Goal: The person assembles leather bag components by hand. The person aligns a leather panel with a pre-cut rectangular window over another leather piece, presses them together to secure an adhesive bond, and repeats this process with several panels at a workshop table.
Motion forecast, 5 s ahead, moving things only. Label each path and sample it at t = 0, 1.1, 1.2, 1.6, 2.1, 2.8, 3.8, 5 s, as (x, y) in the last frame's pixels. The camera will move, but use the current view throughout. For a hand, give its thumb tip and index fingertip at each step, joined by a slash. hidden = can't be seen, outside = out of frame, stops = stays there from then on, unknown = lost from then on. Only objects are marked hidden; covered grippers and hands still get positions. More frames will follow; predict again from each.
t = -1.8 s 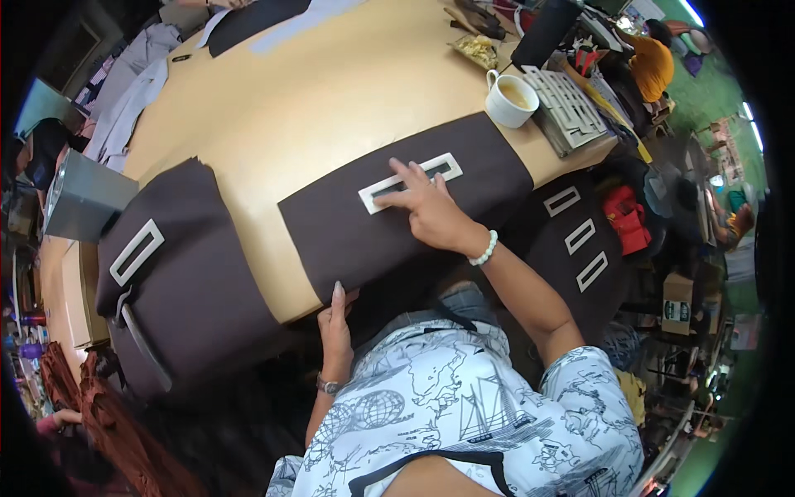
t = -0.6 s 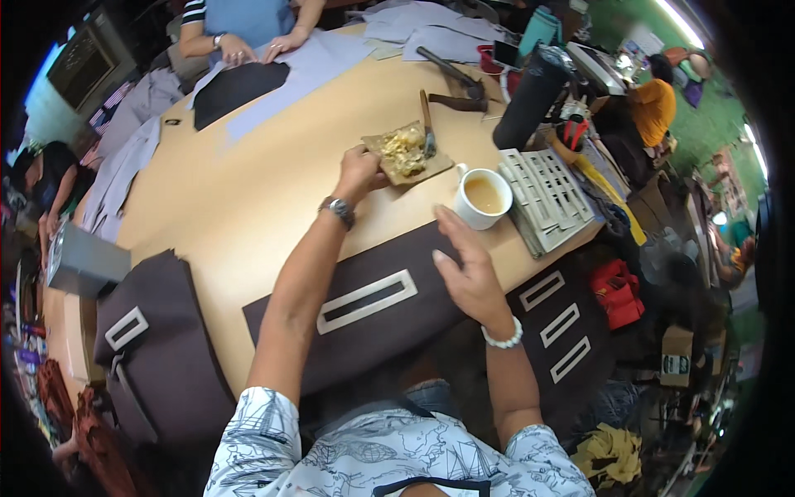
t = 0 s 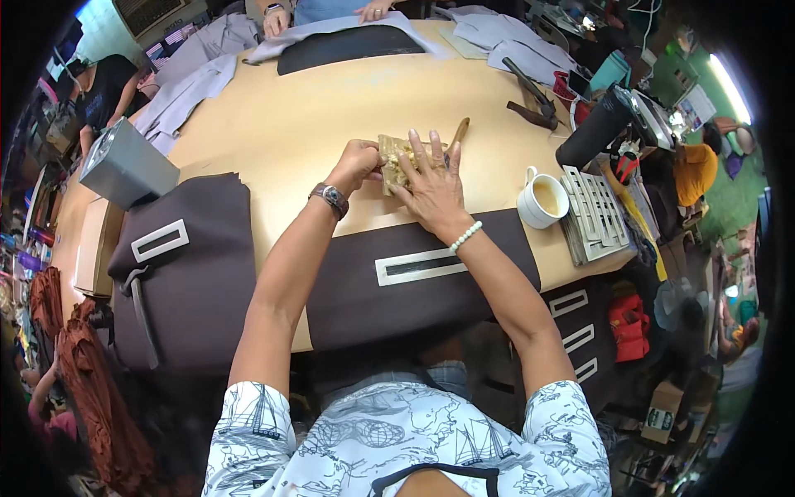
left hand: (384, 158)/(388, 152) (382, 164)/(387, 155) (383, 156)/(387, 146) (381, 168)/(386, 162) (386, 174)/(392, 172) (380, 171)/(387, 168) stops
right hand: (393, 187)/(402, 151) (417, 188)/(404, 190) (425, 195)/(417, 203) (440, 172)/(422, 173) (429, 180)/(400, 192) (407, 215)/(423, 201) (452, 196)/(455, 179) (430, 234)/(405, 196)

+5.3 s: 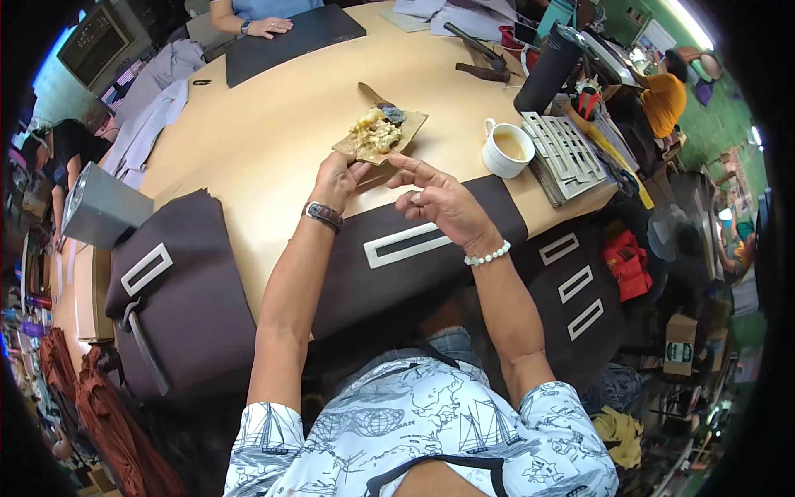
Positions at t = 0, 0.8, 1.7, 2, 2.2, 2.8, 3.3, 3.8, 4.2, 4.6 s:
cardboard glue palette with brush: (380, 133) (393, 151) (411, 116) (457, 102) (470, 103) stops
left hand: (349, 154)/(354, 145) (361, 162)/(369, 152) (374, 129)/(378, 122) (428, 108)/(428, 99) (448, 104)/(450, 94) (483, 234)/(462, 176) (301, 224)/(277, 202) (402, 253)/(402, 239) (364, 226)/(377, 245) (383, 243)/(390, 240)
right hand: (412, 199)/(389, 161) (387, 178)/(364, 148) (481, 207)/(480, 172) (489, 204)/(502, 174) (491, 205)/(503, 174) (499, 190)/(455, 159) (505, 246)/(417, 230) (409, 295)/(395, 240) (399, 296)/(380, 244) (401, 296)/(390, 240)

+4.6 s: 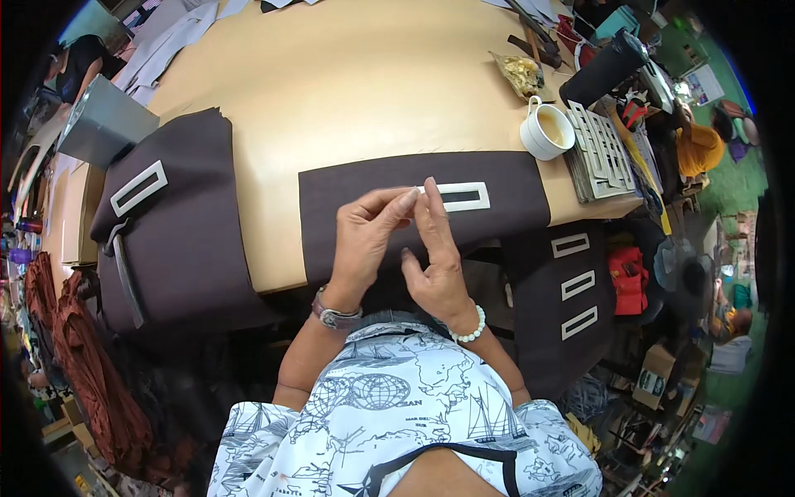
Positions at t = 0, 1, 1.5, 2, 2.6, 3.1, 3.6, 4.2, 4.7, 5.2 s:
dark brown leather panel with window: (420, 227) (420, 227) (420, 227) (420, 227) (420, 227) (420, 227) (420, 227) (409, 218) (362, 43) (370, 50)
left hand: (406, 193)/(413, 191) (394, 193)/(402, 200) (356, 171)/(372, 201) (305, 184)/(336, 128) (188, 285)/(257, 227) (180, 374)/(208, 329) (287, 263)/(256, 239) (282, 177)/(279, 178) unknown
right hand: (412, 254)/(414, 191) (408, 265)/(398, 191) (430, 192)/(435, 142) (251, 229)/(271, 112) (214, 391)/(146, 338) (253, 452)/(187, 430) (474, 174)/(511, 143) (528, 157)/(539, 132) outside (539, 101)/(537, 65)

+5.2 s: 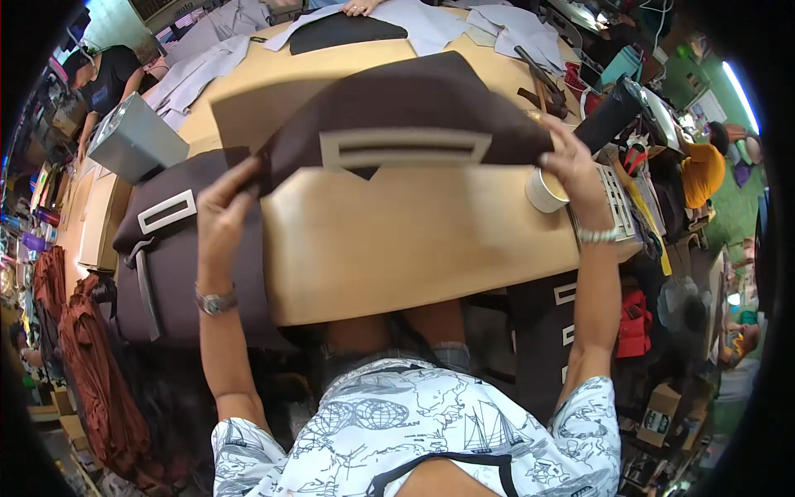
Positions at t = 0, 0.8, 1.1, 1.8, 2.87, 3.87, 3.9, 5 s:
dark brown leather panel with window: (391, 112) (401, 201) (394, 198) (402, 212) (378, 188) (396, 192) (398, 192) (447, 243)
left hand: (248, 194)/(255, 161) (298, 174)/(295, 146) (304, 165)/(303, 143) (312, 171)/(307, 152) (298, 152)/(284, 125) (307, 274)/(281, 261) (305, 265)/(279, 256) (335, 295)/(330, 262)
right hand: (543, 159)/(542, 122) (522, 149)/(537, 110) (495, 146)/(509, 107) (510, 171)/(524, 128) (463, 124)/(475, 91) (507, 224)/(540, 206) (506, 220)/(540, 203) (518, 257)/(541, 215)

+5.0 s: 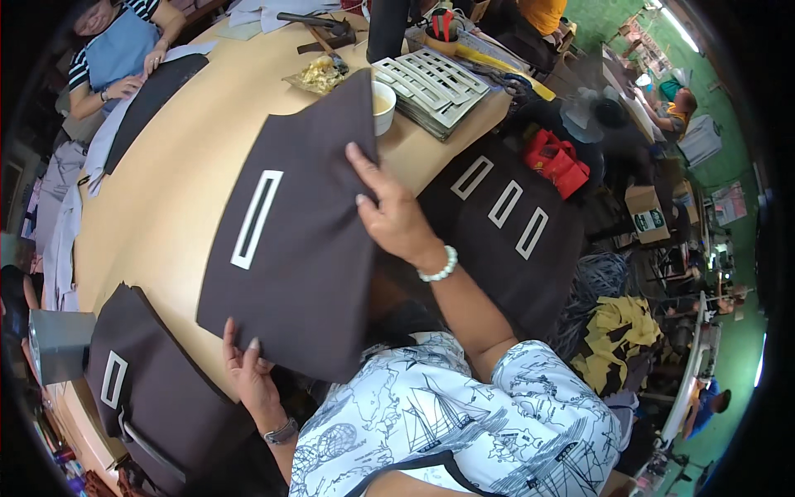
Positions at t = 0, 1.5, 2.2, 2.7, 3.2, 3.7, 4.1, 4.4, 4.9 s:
dark brown leather panel with window: (298, 236) (489, 211) (413, 248) stops
dark brown leather panel with window: (159, 391) (159, 391) (159, 391) (159, 391) (170, 407) (219, 355) (292, 282) (307, 279) (324, 268)
left hand: (257, 346)/(236, 323) (442, 249)/(430, 223) (170, 408)/(153, 412) (170, 447)/(157, 454) (161, 446)/(147, 449) (141, 434)/(125, 441) (277, 325)/(241, 303) (299, 339)/(266, 325) (285, 310)/(242, 289)
right hand: (366, 198)/(353, 146) (531, 194)/(548, 171) (200, 318)/(177, 297) (176, 322)/(161, 296) (130, 321)/(123, 276) (240, 213)/(241, 157) (372, 148)/(376, 99) (368, 155)/(368, 110) (362, 126)/(382, 96)

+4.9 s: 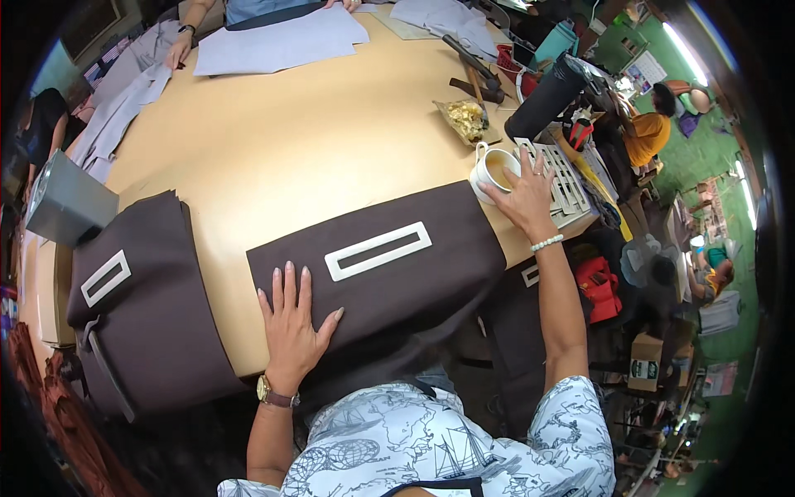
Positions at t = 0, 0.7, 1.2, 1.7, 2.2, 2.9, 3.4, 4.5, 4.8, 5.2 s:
dark brown leather panel with window: (385, 292) (381, 290) (375, 290) (375, 291) (370, 292) (367, 299) (370, 292) (379, 291) (381, 298) (348, 286)
left hand: (335, 313)/(303, 271) (335, 310)/(303, 269) (336, 309)/(305, 268) (326, 311)/(293, 271) (304, 358)/(283, 332) (307, 384)/(303, 371) (282, 373)/(280, 362) (305, 354)/(298, 341) (307, 381)/(307, 383) (182, 268)/(188, 262)
right hand: (483, 188)/(508, 169) (513, 213)/(502, 203) (448, 260)/(417, 228) (434, 246)/(430, 213) (425, 254)/(408, 220) (363, 278)/(341, 245) (361, 254)/(322, 244) (483, 276)/(508, 248) (482, 280)/(508, 265) (481, 155)/(493, 127)

